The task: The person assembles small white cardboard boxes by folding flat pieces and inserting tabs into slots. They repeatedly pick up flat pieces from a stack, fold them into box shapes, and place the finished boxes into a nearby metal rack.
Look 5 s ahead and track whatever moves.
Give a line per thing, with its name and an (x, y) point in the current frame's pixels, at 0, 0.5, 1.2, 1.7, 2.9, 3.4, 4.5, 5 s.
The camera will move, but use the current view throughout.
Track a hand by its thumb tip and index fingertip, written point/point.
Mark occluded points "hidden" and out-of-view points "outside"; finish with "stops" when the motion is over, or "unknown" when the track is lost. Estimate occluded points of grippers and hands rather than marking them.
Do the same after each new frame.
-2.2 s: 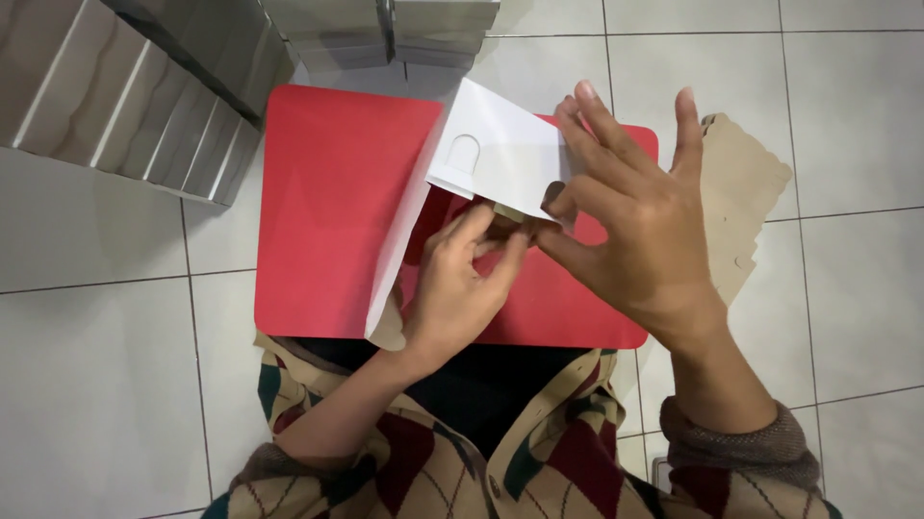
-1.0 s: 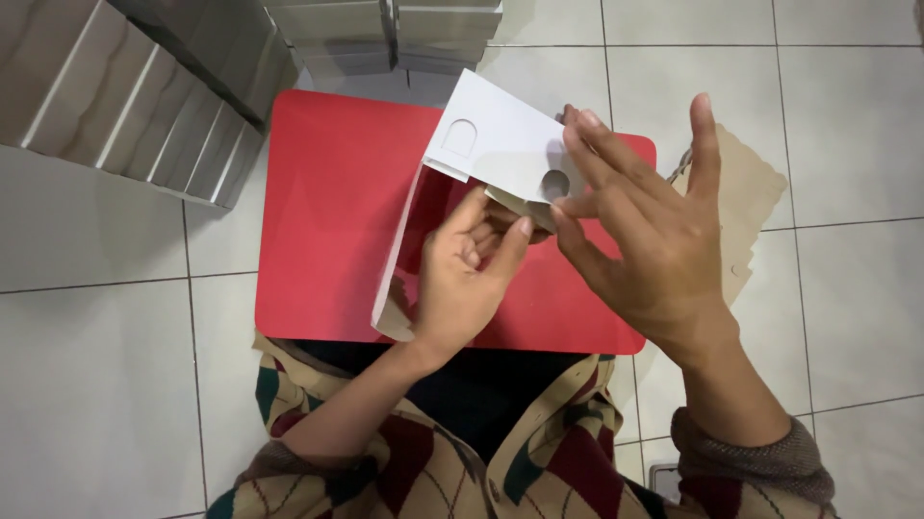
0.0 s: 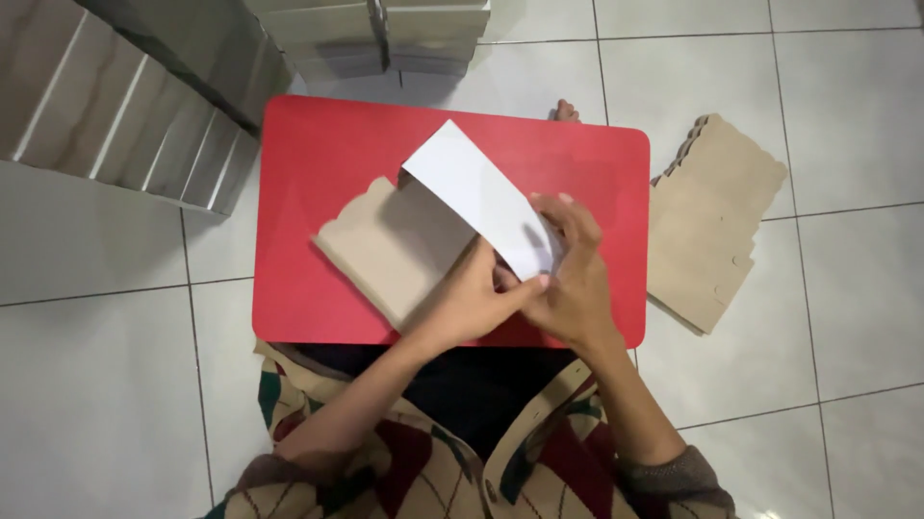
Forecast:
white cardboard box: (459, 216) (451, 202) (454, 182) (457, 185) (455, 195) (442, 202) (446, 183) (447, 190)
left hand: (548, 288)/(516, 226) (491, 250)/(485, 204) (489, 221)/(491, 208) (506, 238)/(508, 217) (511, 293)/(505, 253) (495, 250)/(482, 246) (488, 237)/(482, 221) (509, 248)/(497, 211)
right hand: (490, 269)/(561, 199) (554, 244)/(561, 242) (521, 231)/(529, 232) (514, 234)/(517, 237) (538, 235)/(561, 168) (528, 239)/(546, 212) (502, 229)/(504, 221) (500, 251)/(510, 235)

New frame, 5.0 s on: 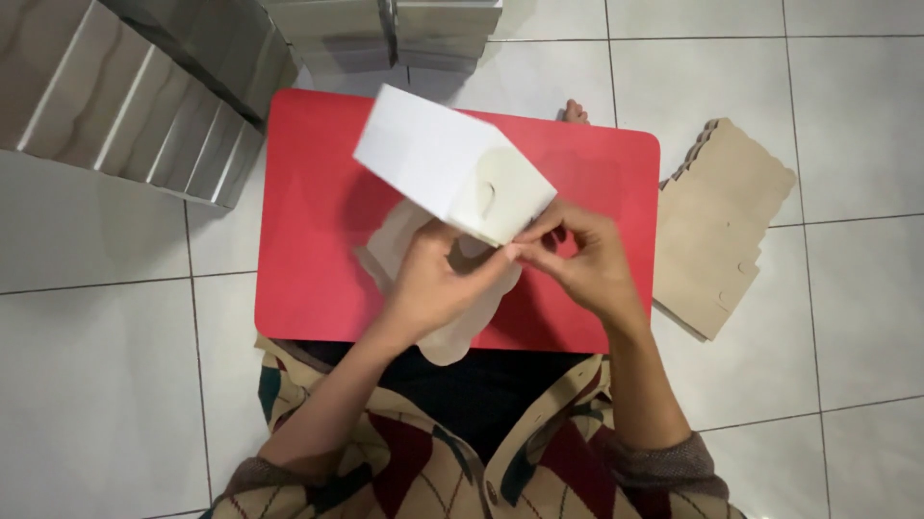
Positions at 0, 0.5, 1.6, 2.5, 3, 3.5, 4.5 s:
white cardboard box: (455, 187) (514, 236) (483, 196) (474, 178) (464, 180) (445, 172) (481, 234)
left hand: (518, 249)/(506, 210) (489, 318)/(480, 310) (533, 257)/(516, 254) (525, 237)/(531, 230) (511, 240)/(515, 233) (486, 235)/(481, 232) (488, 282)/(476, 260)
right hand: (508, 251)/(518, 235) (686, 128)/(618, 96) (554, 217)/(554, 218) (528, 235)/(538, 240) (510, 241)/(519, 238) (484, 261)/(498, 245) (516, 297)/(527, 289)

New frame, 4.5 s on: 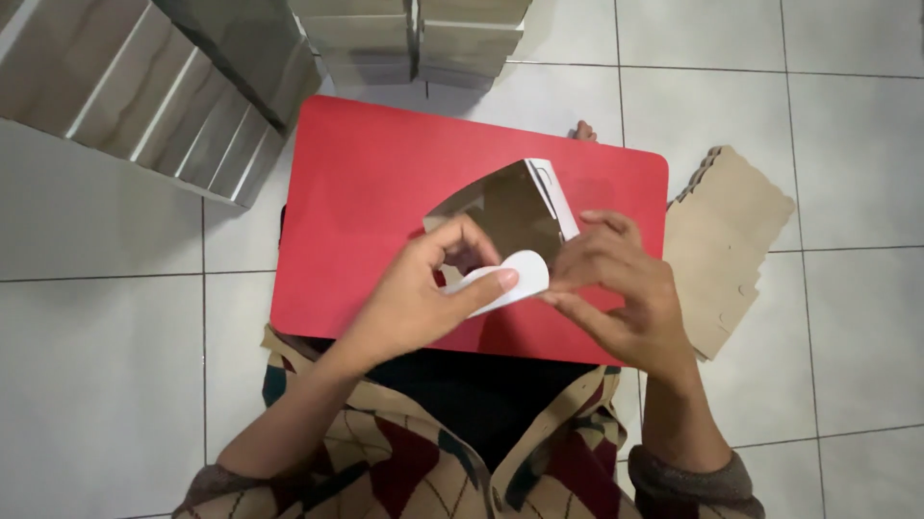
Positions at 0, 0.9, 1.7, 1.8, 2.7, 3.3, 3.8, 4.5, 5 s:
white cardboard box: (505, 238) (517, 249) (518, 243) (521, 243) (502, 218) (484, 237) (485, 256) (497, 238) (541, 254)
left hand: (511, 284)/(499, 263) (528, 312)/(526, 286) (535, 332)/(552, 266) (523, 327)/(548, 255) (456, 177)/(462, 129) (409, 236)/(435, 204) (383, 292)/(452, 240) (460, 309)/(496, 210) (520, 327)/(519, 212)
right hand: (536, 299)/(546, 292) (551, 317)/(568, 324) (549, 287)/(543, 281) (550, 281)/(542, 270) (544, 245)/(563, 225) (561, 263)/(537, 221) (555, 278)/(537, 240) (538, 281)/(559, 254) (619, 257)/(596, 242)

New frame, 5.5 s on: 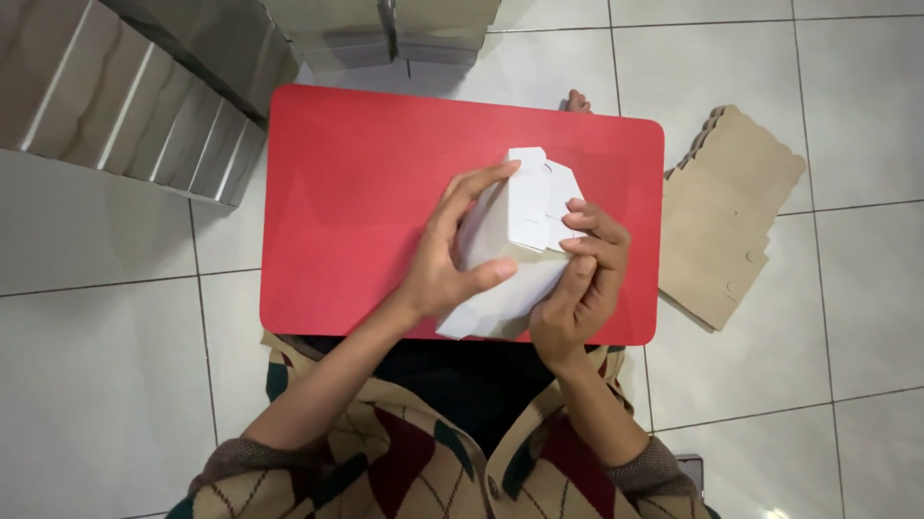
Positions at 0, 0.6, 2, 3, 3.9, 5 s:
white cardboard box: (517, 242) (517, 242) (484, 201) (570, 3) (532, 32) (531, 31)
left hand: (517, 276)/(512, 165) (526, 289)/(513, 178) (465, 230)/(404, 193) (587, 23)/outside (557, 58)/(522, 11) (684, 267)/(699, 257)
right hand: (593, 258)/(563, 246) (589, 282)/(566, 256) (534, 171)/(530, 153) outside (573, 30)/(593, 2) (715, 298)/(732, 270)

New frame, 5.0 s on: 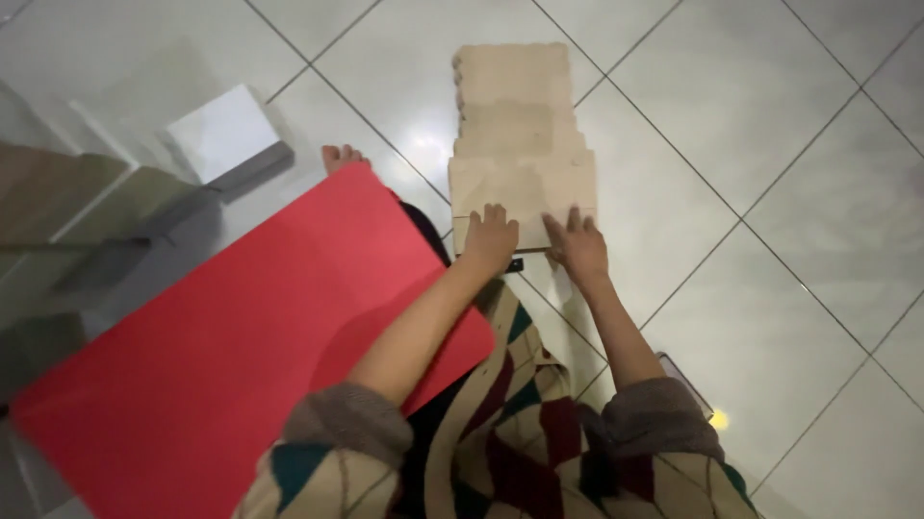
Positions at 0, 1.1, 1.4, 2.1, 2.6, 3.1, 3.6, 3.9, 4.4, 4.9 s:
brown and white cardboard box blank: (521, 151) (494, 138) (472, 125) (251, 340) (252, 328) (247, 350) (271, 367) (292, 357) (300, 360) (300, 355)
left hand: (502, 247)/(511, 225) (507, 140)/(507, 135) (410, 214)/(430, 153) outside/(228, 496) outside/(153, 494) outside outside (203, 458)/(141, 445) (233, 445)/(174, 427) (182, 443)/(114, 408)
right hand: (549, 252)/(546, 215) (578, 178)/(565, 163) (597, 229)/(543, 185) (301, 464)/(307, 439) (288, 442)/(283, 392) (322, 472)/(311, 473) (250, 414)/(258, 378) (280, 386)/(266, 344) (234, 437)/(210, 403) (243, 397)/(185, 347)

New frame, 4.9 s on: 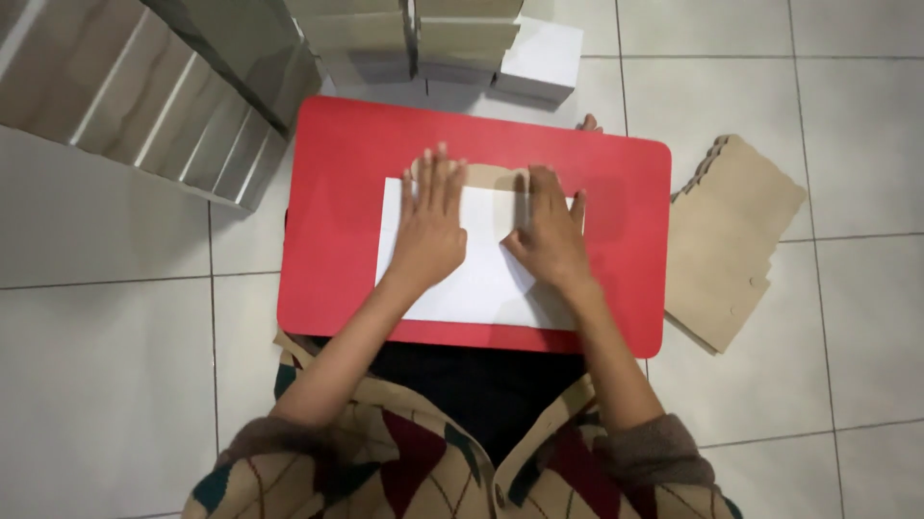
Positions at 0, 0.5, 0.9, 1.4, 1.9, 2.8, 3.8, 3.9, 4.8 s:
brown and white cardboard box blank: (482, 248) (481, 253) (480, 255) (485, 257) (491, 217) (494, 220) (523, 236) (516, 231) (477, 194)
left hand: (456, 225)/(459, 163) (494, 244)/(488, 192) (499, 241)/(491, 194) (455, 193)/(449, 182) (467, 160)/(463, 121) (532, 214)/(510, 209) (509, 286)/(562, 253) (489, 286)/(567, 263) (498, 280)/(498, 268)
right hand: (512, 232)/(529, 166) (496, 243)/(490, 199) (502, 237)/(504, 197) (565, 228)/(613, 197) (607, 232)/(620, 224) (580, 282)/(583, 290) (548, 273)/(557, 292) (534, 274)/(538, 284) (595, 250)/(646, 218)

